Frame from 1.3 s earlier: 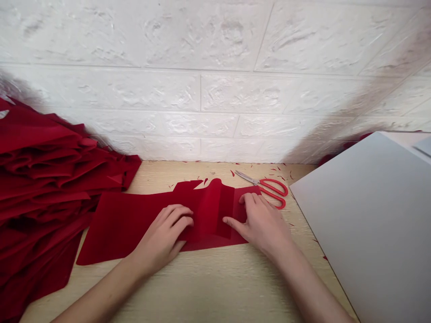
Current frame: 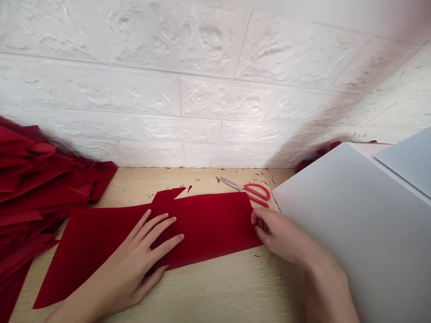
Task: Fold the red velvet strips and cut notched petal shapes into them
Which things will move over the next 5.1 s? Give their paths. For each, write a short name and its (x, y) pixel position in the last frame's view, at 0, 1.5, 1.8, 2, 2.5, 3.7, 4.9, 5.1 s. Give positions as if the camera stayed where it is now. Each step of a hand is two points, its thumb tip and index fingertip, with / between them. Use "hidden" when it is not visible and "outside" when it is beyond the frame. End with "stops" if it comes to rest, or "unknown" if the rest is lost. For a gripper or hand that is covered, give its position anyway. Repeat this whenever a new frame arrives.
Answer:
long red velvet strip: (165, 236) (144, 245) (144, 245) (140, 245) (143, 246) (144, 247) (152, 247) (153, 248)
right hand: (262, 228)/(256, 229) (247, 195)/(253, 193) (244, 195)/(246, 198) (239, 203)/(245, 209) (240, 205)/(245, 209) (242, 204)/(242, 207) (234, 203)/(242, 203) (230, 200)/(236, 200)

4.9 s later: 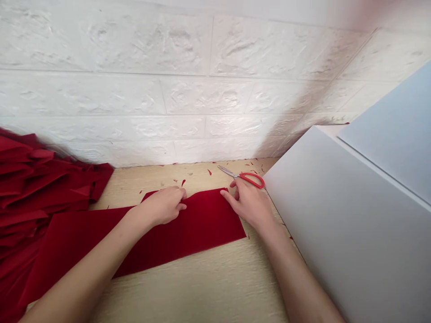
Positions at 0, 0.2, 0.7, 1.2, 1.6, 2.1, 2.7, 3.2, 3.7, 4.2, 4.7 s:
long red velvet strip: (150, 237) (150, 237) (143, 236) (146, 230) (145, 228) (144, 227) (142, 229) stops
left hand: (182, 204)/(179, 208) (182, 201)/(184, 202) (206, 189)/(209, 181) (209, 185)/(209, 195) (209, 183)/(203, 194) (209, 187)/(206, 195) (204, 183)/(201, 192) (203, 182)/(202, 190) (195, 175)/(192, 189) (194, 175)/(197, 183) (199, 168)/(196, 180)
right hand: (224, 191)/(232, 191) (219, 188)/(224, 188) (214, 189)/(213, 196) (212, 193)/(214, 198) (215, 189)/(215, 197) (215, 188)/(217, 202) (212, 190)/(216, 202) (212, 190)/(218, 203) (217, 195)/(228, 207) (216, 194)/(233, 206) (218, 190)/(230, 202)

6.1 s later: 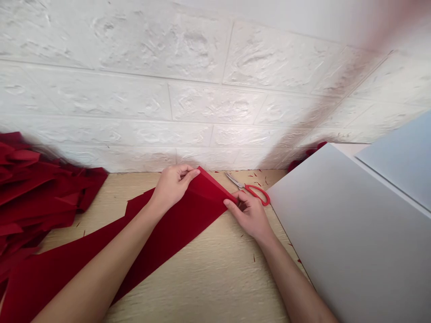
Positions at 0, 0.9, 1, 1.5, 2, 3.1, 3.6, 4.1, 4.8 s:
right hand: (223, 199)/(225, 205) (225, 197)/(226, 209) (226, 196)/(226, 209) (225, 197)/(228, 211) (225, 196)/(228, 211) (221, 199)/(230, 211) (221, 199)/(230, 211) (223, 198)/(231, 211) (223, 201)/(228, 214)

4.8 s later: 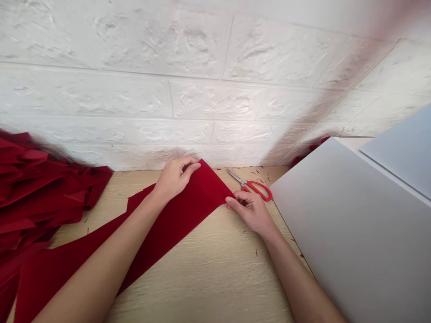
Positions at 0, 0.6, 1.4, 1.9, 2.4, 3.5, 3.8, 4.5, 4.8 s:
left hand: (199, 163)/(198, 172) (198, 164)/(199, 170) (199, 163)/(200, 169) (201, 164)/(198, 173) (198, 165)/(199, 174) (199, 165)/(198, 174) (198, 164)/(196, 175) (206, 169)/(205, 175) (206, 164)/(204, 171)
right hand: (225, 197)/(230, 210) (222, 197)/(231, 208) (228, 192)/(227, 200) (232, 190)/(235, 209) (229, 190)/(230, 206) (235, 189)/(237, 207) (234, 189)/(238, 207) (232, 189)/(237, 206) (233, 188)/(235, 207)

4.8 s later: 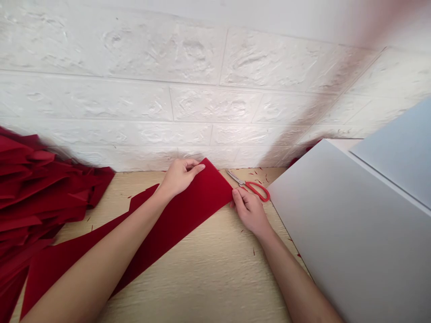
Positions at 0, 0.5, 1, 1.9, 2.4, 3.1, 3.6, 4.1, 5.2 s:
long red velvet strip: (144, 233) (143, 234) (141, 234) (146, 225) (161, 229) (150, 244) (151, 244) (143, 246) (169, 245)
left hand: (205, 164)/(203, 172) (201, 166)/(200, 173) (200, 165)/(199, 172) (223, 169)/(222, 178) (213, 192)/(205, 187) (146, 215)/(146, 203) (187, 235)/(184, 205) (93, 268)/(86, 231) (110, 261)/(97, 220)
right hand: (231, 188)/(233, 206) (229, 191)/(231, 207) (229, 191)/(236, 206) (237, 186)/(232, 179) (246, 188)/(249, 203) (230, 196)/(230, 205) (230, 197)/(233, 203) (230, 196)/(232, 204) (249, 211)/(247, 218)

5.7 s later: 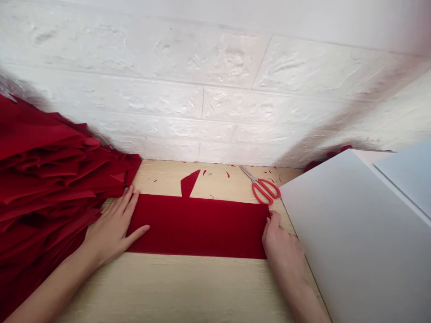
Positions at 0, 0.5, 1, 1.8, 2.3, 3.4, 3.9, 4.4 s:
long red velvet strip: (195, 227) (198, 226) (194, 229) (194, 224) (193, 225) (190, 217) (190, 217) (187, 224)
left hand: (146, 223)/(136, 190) (138, 215)/(129, 190) (129, 224)/(146, 216) unknown
right hand: (268, 221)/(266, 219) (272, 216)/(274, 208) (273, 220)/(268, 216) (264, 219)/(261, 217) (253, 221)/(261, 223) (277, 235)/(256, 217) (277, 241)/(260, 224) (277, 242)/(261, 222)

